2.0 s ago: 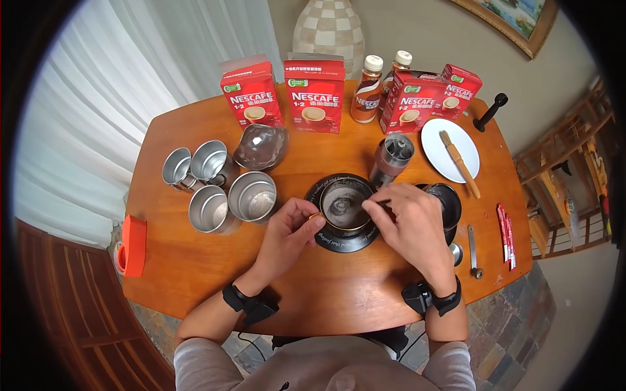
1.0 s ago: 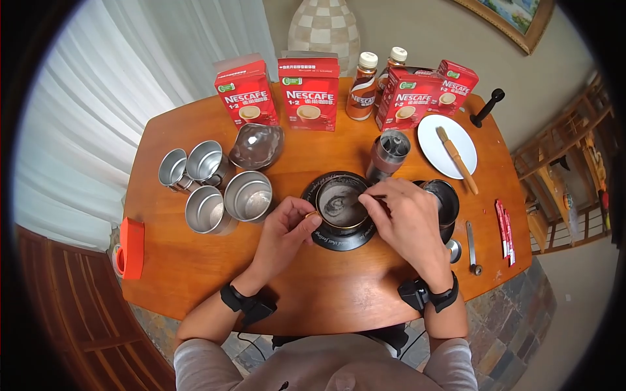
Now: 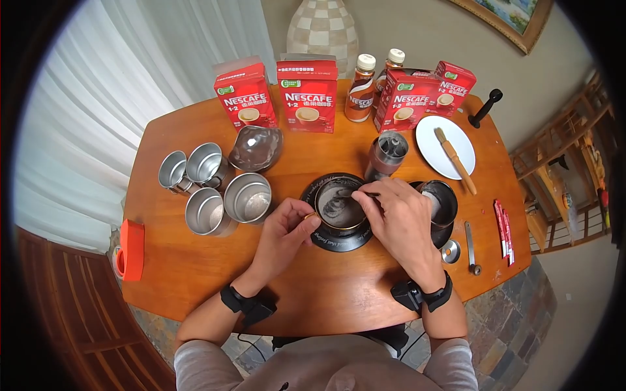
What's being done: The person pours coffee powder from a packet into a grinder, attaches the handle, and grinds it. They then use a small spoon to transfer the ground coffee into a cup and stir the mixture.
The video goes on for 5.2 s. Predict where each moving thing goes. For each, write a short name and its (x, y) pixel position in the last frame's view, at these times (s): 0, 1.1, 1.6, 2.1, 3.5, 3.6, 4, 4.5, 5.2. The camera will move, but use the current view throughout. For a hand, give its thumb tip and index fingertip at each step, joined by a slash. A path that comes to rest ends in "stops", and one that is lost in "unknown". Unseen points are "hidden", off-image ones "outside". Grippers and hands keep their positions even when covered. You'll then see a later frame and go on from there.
small dark stirring spoon: (352, 196) (347, 201) (350, 201) (353, 200) (351, 202) (350, 203) (349, 204) (350, 202) (346, 208)
right hand: (360, 197)/(367, 192) (351, 204)/(357, 198) (358, 200)/(366, 198) (361, 197)/(369, 197) (359, 201)/(365, 198) (357, 202)/(363, 199) (356, 203)/(363, 200) (357, 201)/(365, 200) (349, 211)/(354, 208)

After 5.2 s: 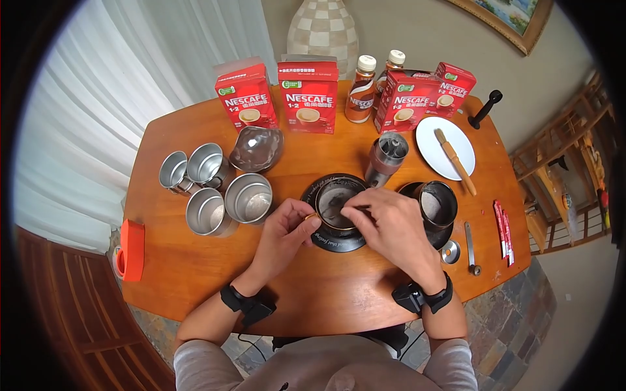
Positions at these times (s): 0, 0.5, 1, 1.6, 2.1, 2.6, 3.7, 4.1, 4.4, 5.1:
right hand: (349, 212)/(355, 209) (362, 198)/(369, 196) (350, 210)/(355, 208) (351, 210)/(357, 207) (350, 209)/(356, 206) (350, 208)/(357, 203) (357, 206)/(361, 203) (350, 211)/(356, 208) (348, 213)/(353, 210) (352, 207)/(357, 204)

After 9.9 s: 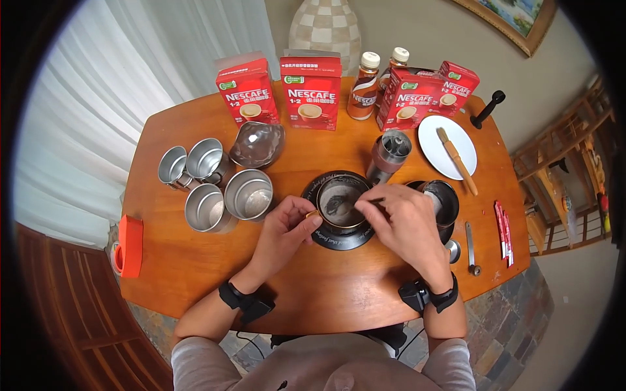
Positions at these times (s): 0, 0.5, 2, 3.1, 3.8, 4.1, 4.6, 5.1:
right hand: (358, 205)/(364, 203) (361, 205)/(367, 201) (365, 205)/(372, 200) (365, 210)/(364, 203) (362, 214)/(359, 207) (362, 213)/(360, 206) (361, 215)/(359, 207) (374, 210)/(373, 205)

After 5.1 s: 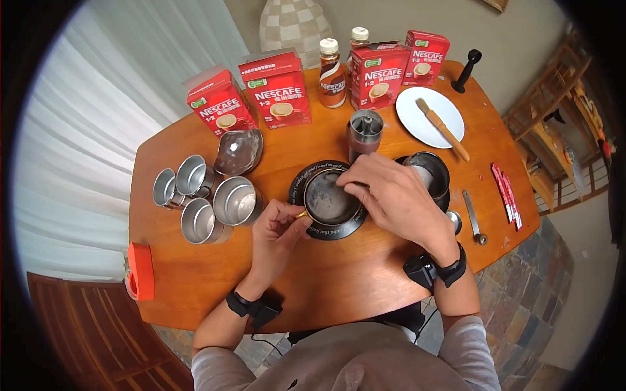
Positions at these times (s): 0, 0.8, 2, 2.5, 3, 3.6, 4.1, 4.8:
small dark stirring spoon: (342, 185) (336, 189) (319, 192) (329, 200) (334, 215) (335, 209) (330, 186) (338, 203)
right hand: (352, 194)/(351, 189) (353, 195)/(348, 189) (345, 220)/(328, 201) (350, 228)/(334, 211) (350, 237)/(339, 224) (353, 218)/(344, 211) (336, 190)/(338, 183) (348, 207)/(343, 198)

